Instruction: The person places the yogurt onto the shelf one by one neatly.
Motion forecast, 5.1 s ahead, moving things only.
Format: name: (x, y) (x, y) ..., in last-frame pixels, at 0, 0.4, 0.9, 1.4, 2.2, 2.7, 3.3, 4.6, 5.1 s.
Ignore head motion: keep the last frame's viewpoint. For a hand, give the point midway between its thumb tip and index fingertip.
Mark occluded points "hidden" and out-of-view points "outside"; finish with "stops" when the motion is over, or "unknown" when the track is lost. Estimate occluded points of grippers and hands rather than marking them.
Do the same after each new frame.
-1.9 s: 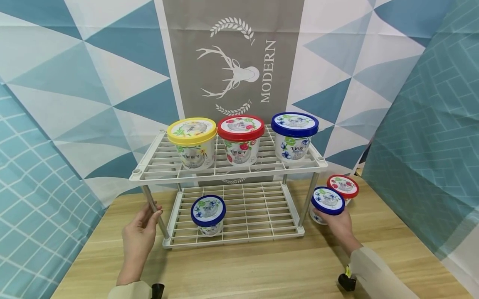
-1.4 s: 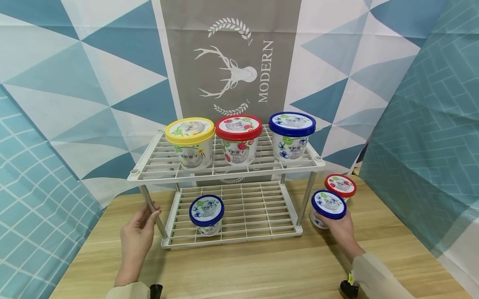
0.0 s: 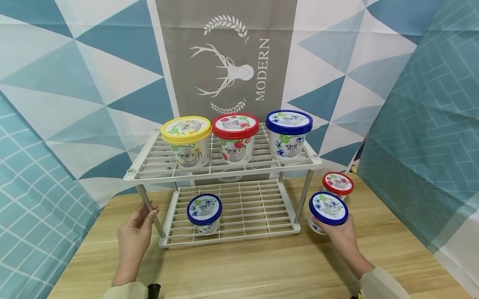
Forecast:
blue-lidded yogurt cup: (327, 213) (328, 215) (329, 218) (325, 220) (319, 223) (313, 228) (301, 231) (286, 226) (279, 222)

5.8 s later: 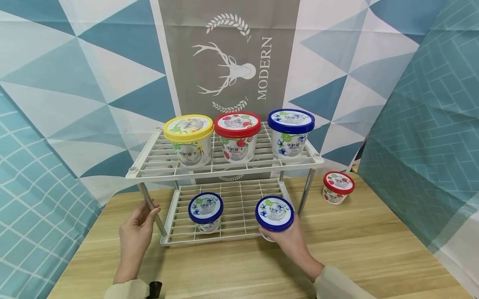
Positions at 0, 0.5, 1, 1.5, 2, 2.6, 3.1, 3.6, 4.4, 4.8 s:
blue-lidded yogurt cup: (274, 218) (269, 215) (268, 215) (263, 213) (259, 211) (251, 209) (248, 209) (245, 208) stops
right hand: (269, 219) (266, 218) (264, 216) (260, 215) (254, 213) (246, 211) (244, 210) (241, 209) (237, 209) (237, 208)

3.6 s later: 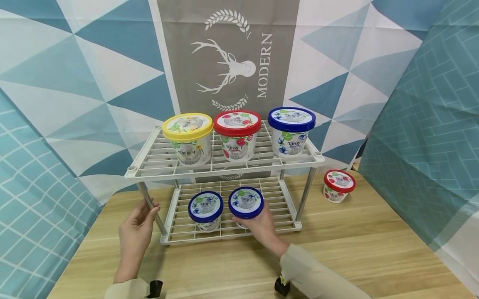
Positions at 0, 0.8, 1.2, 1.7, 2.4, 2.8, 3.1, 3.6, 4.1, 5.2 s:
right hand: (241, 208) (237, 208) (237, 207) (236, 207) (235, 206) (234, 206) (233, 206) (239, 210) (249, 210) (273, 210)

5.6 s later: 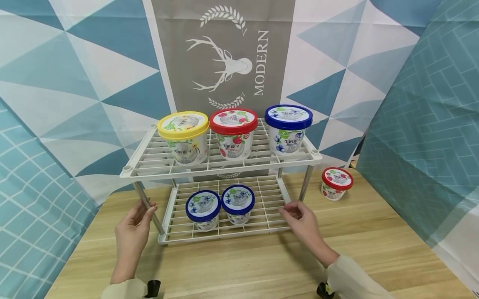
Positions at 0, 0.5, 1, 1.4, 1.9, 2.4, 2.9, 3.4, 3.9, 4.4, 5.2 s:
right hand: (278, 210) (303, 208) (325, 205) (334, 199) (337, 193) (336, 190) stops

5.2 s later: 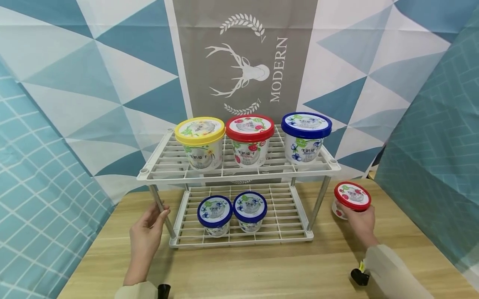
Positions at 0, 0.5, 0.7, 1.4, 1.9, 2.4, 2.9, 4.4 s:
red-lidded yogurt cup: (350, 202) (349, 206) (348, 206) (349, 207) (351, 212) (350, 216) (349, 219) (336, 231)
right hand: (354, 203) (352, 207) (351, 207) (351, 208) (352, 213) (352, 218) (350, 220) (332, 231)

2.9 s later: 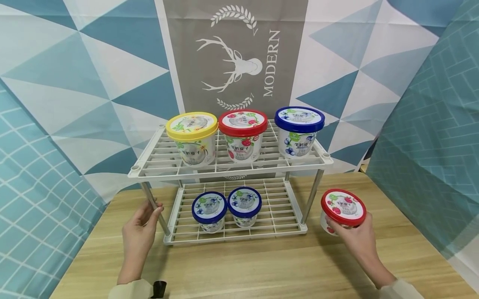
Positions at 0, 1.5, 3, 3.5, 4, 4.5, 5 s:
red-lidded yogurt cup: (342, 212) (329, 224) (308, 229) (303, 228) (299, 225) (294, 222) (290, 214)
right hand: (343, 213) (326, 224) (306, 229) (300, 226) (295, 225) (289, 221) (286, 214)

